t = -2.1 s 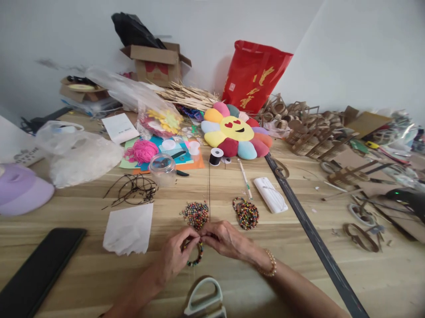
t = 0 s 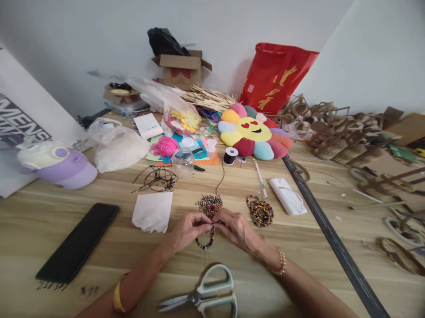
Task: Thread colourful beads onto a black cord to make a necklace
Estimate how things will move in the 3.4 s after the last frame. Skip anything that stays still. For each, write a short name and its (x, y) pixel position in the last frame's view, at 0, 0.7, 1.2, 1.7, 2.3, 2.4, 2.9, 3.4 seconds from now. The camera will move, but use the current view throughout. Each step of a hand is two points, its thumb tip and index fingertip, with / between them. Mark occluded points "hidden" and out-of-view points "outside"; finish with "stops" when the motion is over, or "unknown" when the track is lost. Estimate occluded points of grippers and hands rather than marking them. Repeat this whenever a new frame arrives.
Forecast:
left hand: (212, 227)/(212, 228) (213, 221)/(209, 226) (212, 221)/(208, 228) (213, 219)/(207, 226) (213, 219)/(208, 224) (213, 218)/(208, 224) (212, 225)/(212, 223) (215, 235)/(214, 229)
right hand: (214, 226)/(212, 228) (213, 229)/(212, 230) (215, 231)/(210, 231) (214, 230)/(211, 233) (213, 230)/(210, 233) (213, 227)/(210, 230) (216, 226)/(212, 224) (221, 218)/(212, 210)

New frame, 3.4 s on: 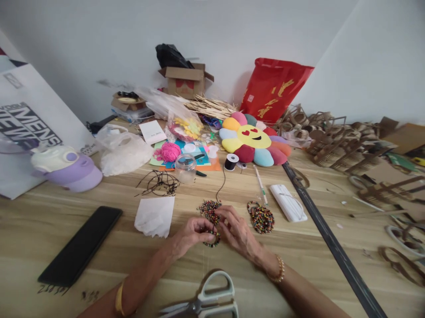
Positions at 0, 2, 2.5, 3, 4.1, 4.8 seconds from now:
colourful beaded loop: (211, 238) hidden hidden hidden (186, 242) (205, 254)
white-handled scissors: (203, 302) (203, 302) (203, 302) (203, 302) (213, 298) (224, 226)
black cord strand: (221, 186) (177, 227) (176, 225) (156, 214) (185, 195) (190, 197)
right hand: (222, 223)/(214, 214) (228, 170)/(231, 161) (229, 162)/(235, 154) (233, 163)/(232, 152) (227, 316)/(210, 292) (216, 231)/(216, 217)

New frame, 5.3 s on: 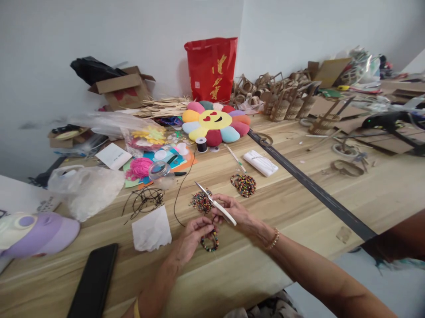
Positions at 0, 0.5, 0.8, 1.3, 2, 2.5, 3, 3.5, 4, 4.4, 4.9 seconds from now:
colourful beaded loop: (210, 240) (207, 240) (207, 243) (206, 243) (202, 249) (190, 228) (196, 225) (203, 230) stops
white-handled scissors: (216, 204) (214, 205) (213, 206) (212, 225) (216, 216) (229, 233) (214, 236) (205, 242) stops
black cord strand: (177, 194) (175, 196) (175, 197) (176, 198) (175, 198) (175, 192) (175, 193) (175, 195) (173, 198) (171, 199) (170, 200)
left hand: (216, 227)/(215, 227) (213, 227)/(213, 229) (214, 228)/(213, 230) (210, 227)/(210, 226) (209, 236)/(208, 237) (188, 215)/(188, 216) (199, 215)/(197, 216) (205, 221)/(201, 225) (204, 222)/(201, 227) stops
right hand: (213, 211)/(209, 203) (215, 209)/(207, 206) (214, 213)/(208, 204) (213, 229)/(209, 225) (215, 225)/(211, 215) (238, 237)/(224, 235) (221, 236)/(216, 236) (209, 227)/(209, 228) (208, 225)/(207, 229) (207, 226)/(207, 229) (207, 228)/(206, 233)

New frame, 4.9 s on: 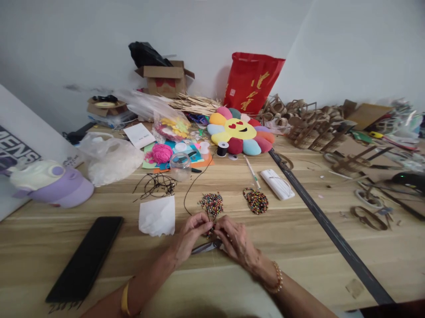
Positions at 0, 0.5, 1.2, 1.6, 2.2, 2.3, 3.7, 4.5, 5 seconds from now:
colourful beaded loop: (211, 233) (213, 236) (215, 237) (214, 237) (211, 238) (213, 235) (198, 227) (190, 216) (191, 218)
white-handled scissors: (212, 245) (212, 245) (212, 245) (212, 245) (212, 245) (212, 245) (219, 243) (238, 220) (226, 226)
left hand: (214, 223)/(208, 230) (215, 223)/(209, 229) (219, 231)/(216, 226) (218, 229)/(216, 229) (217, 228)/(215, 228) (218, 232)/(217, 229) (206, 214)/(205, 213) (194, 205)/(195, 204) (199, 207)/(197, 205)
right hand: (217, 231)/(215, 236) (219, 232)/(216, 238) (221, 231)/(218, 234) (221, 228)/(220, 233) (222, 226)/(219, 231) (222, 228)/(219, 232) (234, 244)/(223, 239) (243, 233)/(231, 209) (230, 239)/(218, 230)

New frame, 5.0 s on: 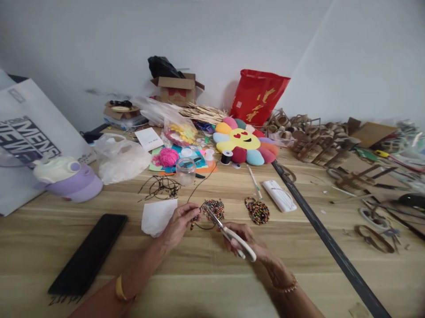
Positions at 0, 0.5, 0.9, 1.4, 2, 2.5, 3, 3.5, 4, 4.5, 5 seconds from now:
colourful beaded loop: (195, 221) (197, 227) (196, 227) (196, 227) (196, 227) (196, 224) (199, 230) (199, 229) (200, 223) (197, 207) (212, 218)
white-handled scissors: (227, 232) (222, 234) (222, 233) (223, 232) (221, 233) (219, 230) (218, 229) (218, 228) (225, 224) (221, 247) (221, 251)
black cord strand: (190, 197) (189, 198) (189, 198) (190, 197) (191, 197) (191, 196) (191, 196) (190, 197) (191, 196) (196, 191) (200, 192)
left hand: (202, 211)/(201, 209) (207, 219)/(208, 219) (207, 220)/(207, 220) (208, 220)/(209, 218) (207, 220)/(208, 219) (203, 214)/(203, 215) (208, 222)/(206, 220) (209, 221)/(208, 220) (205, 215)/(205, 214) (198, 205)/(198, 201) (212, 209)/(210, 209)
right hand: (231, 244)/(219, 235) (218, 248)/(215, 232) (219, 248)/(216, 230) (220, 240)/(215, 230) (221, 240)/(212, 227) (218, 241)/(215, 222) (219, 240)/(216, 220) (218, 240)/(215, 221) (224, 233)/(219, 218) (223, 255)/(212, 244) (218, 257)/(217, 244)

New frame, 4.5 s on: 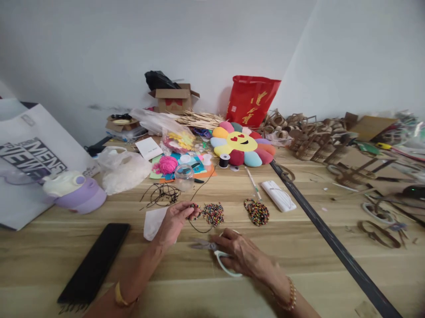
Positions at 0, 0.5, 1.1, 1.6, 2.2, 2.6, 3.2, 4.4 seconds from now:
colourful beaded loop: (194, 212) (208, 221) (223, 226) (226, 235) (257, 211) stops
left hand: (195, 209)/(196, 206) (208, 213)/(207, 212) (217, 220)/(217, 215) (220, 228)/(222, 232) (214, 229)/(215, 231) (210, 221)/(210, 223) (198, 214)/(200, 215) (210, 227)/(212, 230)
right hand: (223, 258)/(211, 247) (217, 260)/(216, 247) (231, 222)/(228, 226) (229, 224)/(226, 226) (263, 208)/(261, 213) (265, 202)/(263, 202) (216, 237)/(216, 235) (223, 225)/(222, 236)

